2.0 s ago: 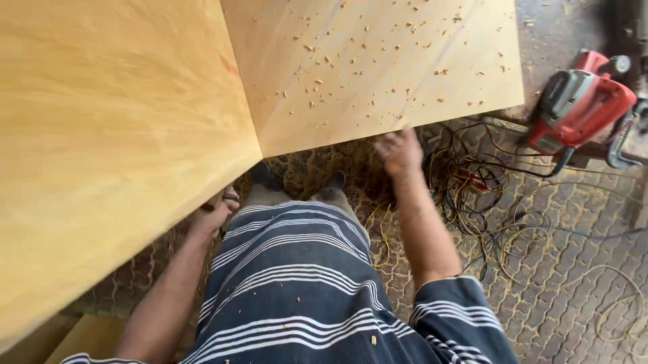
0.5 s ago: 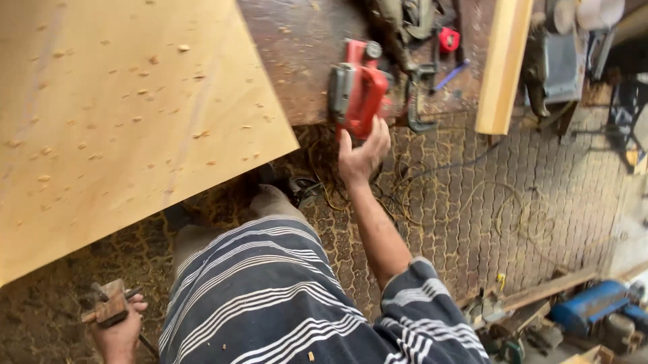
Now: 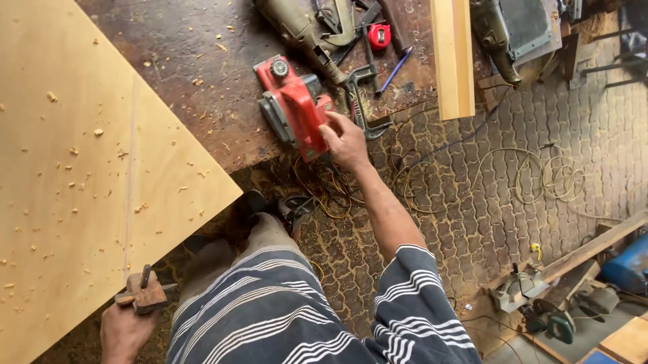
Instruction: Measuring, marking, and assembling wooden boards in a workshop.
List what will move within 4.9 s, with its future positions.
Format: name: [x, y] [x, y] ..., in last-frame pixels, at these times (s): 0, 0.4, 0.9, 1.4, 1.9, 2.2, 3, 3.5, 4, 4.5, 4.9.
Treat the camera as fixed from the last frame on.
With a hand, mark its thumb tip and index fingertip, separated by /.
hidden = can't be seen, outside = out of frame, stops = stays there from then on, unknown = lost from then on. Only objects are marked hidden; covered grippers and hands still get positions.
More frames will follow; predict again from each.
wooden marking gauge: [147, 293] [176, 259] [238, 97] [242, 130] stops
blue pencil: [395, 71] [395, 71] [401, 68] [399, 33] [387, 121] [294, 210] [223, 274] [280, 239] [245, 257] [225, 243] [213, 254]
red tape measure: [379, 35] [379, 35] [379, 35] [386, 34] [357, 122] [252, 232] [160, 286] [155, 181] [154, 152] stops
left hand: [157, 303]/[148, 294] [177, 262]/[173, 265] [231, 95]/[238, 105] [233, 121]/[236, 119] [257, 180]/[259, 170] [255, 223]/[259, 234] [185, 290]/[181, 279] [195, 193]/[175, 189] [195, 164]/[169, 157] [200, 158]/[178, 152] [200, 161]/[174, 152]
right hand: [324, 127]/[327, 113] [369, 86]/[374, 81] [391, 77]/[393, 82] [377, 39]/[394, 45] [349, 135]/[360, 126] [273, 232]/[275, 221] [215, 303]/[224, 304] [263, 257]/[278, 235] [242, 311]/[239, 240] [207, 308]/[211, 236] [204, 264]/[193, 258]

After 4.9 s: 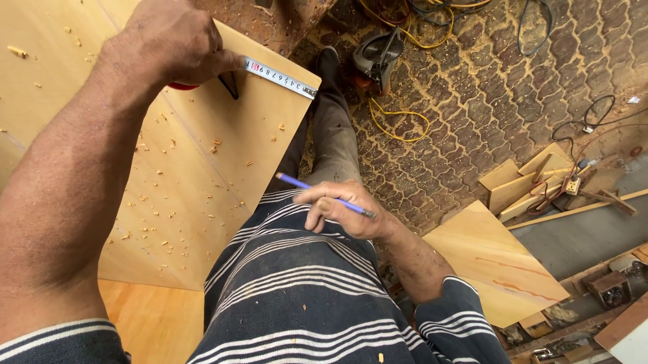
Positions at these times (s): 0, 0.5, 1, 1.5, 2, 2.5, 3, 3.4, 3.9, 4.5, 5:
blue pencil: [324, 195] [353, 152] [368, 112] [363, 111] [363, 108] [362, 105] [362, 105] [360, 117] [386, 168] outside outside
red tape measure: [183, 83] [187, 80] [185, 77] [183, 80] [185, 82] hidden hidden hidden [275, 192] outside outside
left hand: [241, 63]/[202, 65] [245, 60]/[208, 63] [241, 55]/[204, 53] [240, 54]/[203, 58] [241, 53]/[204, 56] [243, 55]/[207, 53] [238, 83]/[208, 87] [239, 83]/[203, 88] [300, 147]/[279, 163] outside outside
right hand: [319, 211]/[303, 206] [340, 137]/[329, 133] [341, 97]/[341, 87] [332, 96]/[339, 89] [328, 91]/[331, 84] [324, 88]/[328, 83] [324, 87]/[329, 83] [329, 93]/[332, 89] [353, 152]/[352, 140] outside outside

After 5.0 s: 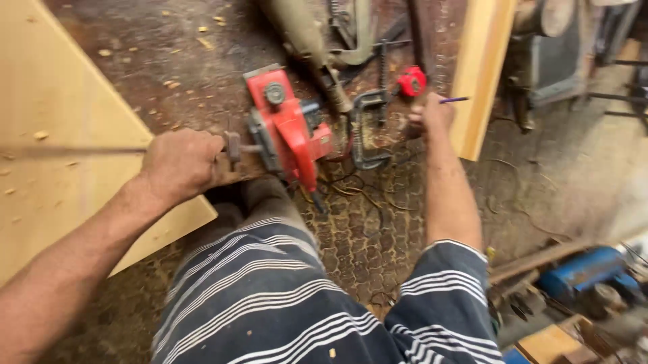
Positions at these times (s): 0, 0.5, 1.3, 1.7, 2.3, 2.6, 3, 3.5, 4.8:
red electric planer: [287, 126] [287, 126] [287, 126] [288, 131] [438, 151] [443, 112] [433, 106] stops
wooden marking gauge: [229, 149] [201, 224] [162, 341] [156, 278] [143, 221] [121, 233] [125, 238] [155, 241] [275, 158]
blue pencil: [453, 100] [464, 57] stops
left hand: [215, 164]/[221, 157] [192, 255]/[198, 264] outside/[165, 357] [169, 299]/[164, 291] [161, 228]/[156, 232] [135, 239]/[125, 239] [88, 256]/[109, 245] [132, 264]/[133, 253] [242, 180]/[248, 178]
right hand: [429, 95]/[428, 97] [406, 111]/[426, 102] [319, 253]/[329, 238] [296, 175]/[310, 148] [443, 162]/[456, 147] [453, 126]/[479, 116] [347, 121]/[355, 100] [245, 166]/[239, 155] [271, 123]/[283, 131]

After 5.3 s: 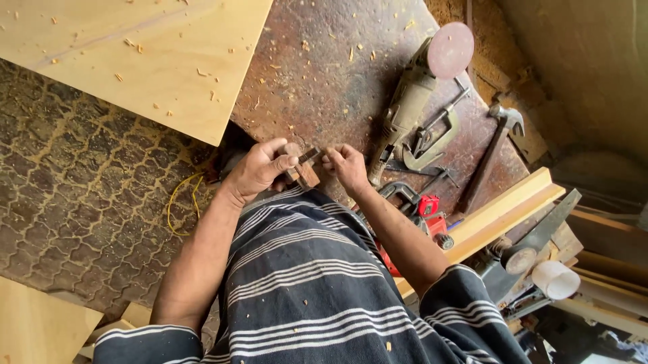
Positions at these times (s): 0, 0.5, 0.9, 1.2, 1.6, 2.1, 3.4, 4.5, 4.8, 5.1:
wooden marking gauge: [300, 165] [311, 163] [287, 172] [283, 176] [285, 175] [282, 177] [292, 188] [289, 210] [285, 153] [290, 153]
left hand: [297, 156]/[295, 159] [301, 148]/[285, 150] [282, 174]/[287, 165] [277, 182]/[277, 172] [279, 186]/[279, 196] [277, 190]/[278, 197] [286, 199]/[296, 205] [281, 222]/[284, 232] [281, 163]/[284, 170] [290, 167]/[296, 173]
right hand: [330, 148]/[328, 151] [330, 151]/[326, 145] [296, 197]/[288, 166] [284, 210]/[279, 160] [289, 208]/[281, 162] [285, 206]/[279, 159] [311, 202]/[282, 173] [300, 231]/[280, 182] [294, 167]/[294, 148] [298, 171]/[290, 147]

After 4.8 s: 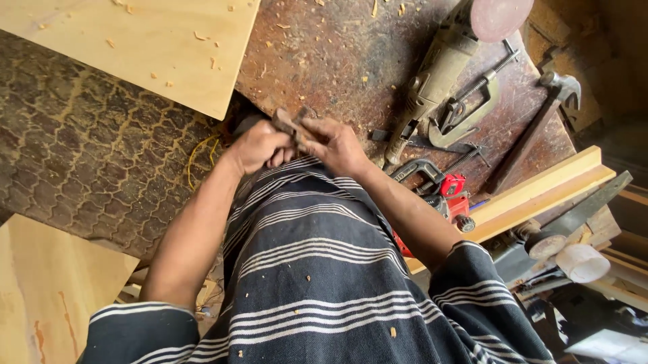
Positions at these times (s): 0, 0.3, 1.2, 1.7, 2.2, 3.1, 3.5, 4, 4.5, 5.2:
wooden marking gauge: [294, 129] [297, 132] [297, 147] [289, 140] [287, 138] [289, 113] [289, 125] [294, 134] [285, 115] [273, 151]
left hand: [289, 139]/[293, 147] [298, 148]/[305, 153] [295, 158]/[304, 168] [288, 153]/[296, 162] [286, 149]/[288, 165] [288, 128]/[293, 140] [288, 137]/[291, 151] [292, 147]/[291, 164] [279, 127]/[281, 127] [266, 166]/[281, 172]
right hand: [303, 146]/[303, 124] [305, 155]/[297, 126] [308, 169]/[302, 139] [300, 162]/[297, 134] [297, 160]/[296, 132] [300, 132]/[300, 115] [295, 148]/[303, 112] [298, 153]/[301, 123] [344, 130]/[351, 107] [280, 165]/[286, 143]

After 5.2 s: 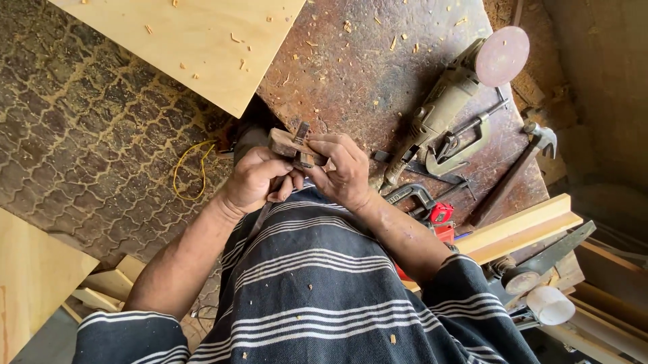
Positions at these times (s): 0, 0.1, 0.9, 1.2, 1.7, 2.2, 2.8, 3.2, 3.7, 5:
wooden marking gauge: [297, 149] [297, 147] [349, 132] [359, 123] [354, 129] [327, 132] [244, 139] [224, 112] [222, 113] [274, 150]
left hand: [286, 162]/[299, 170] [288, 160]/[299, 171] [344, 148]/[331, 93] [353, 148]/[339, 120] [351, 142]/[335, 127] [313, 124]/[319, 132] [251, 147]/[241, 149] [226, 105]/[216, 112] [226, 105]/[218, 113] [254, 127]/[262, 136]
right hand: [301, 162]/[313, 142] [300, 161]/[312, 142] [351, 166]/[396, 142] [399, 155]/[424, 128] [362, 179]/[405, 153] [333, 153]/[351, 136] [289, 172]/[292, 155] [273, 97]/[274, 91] [252, 64]/[255, 79] [341, 125]/[336, 130]

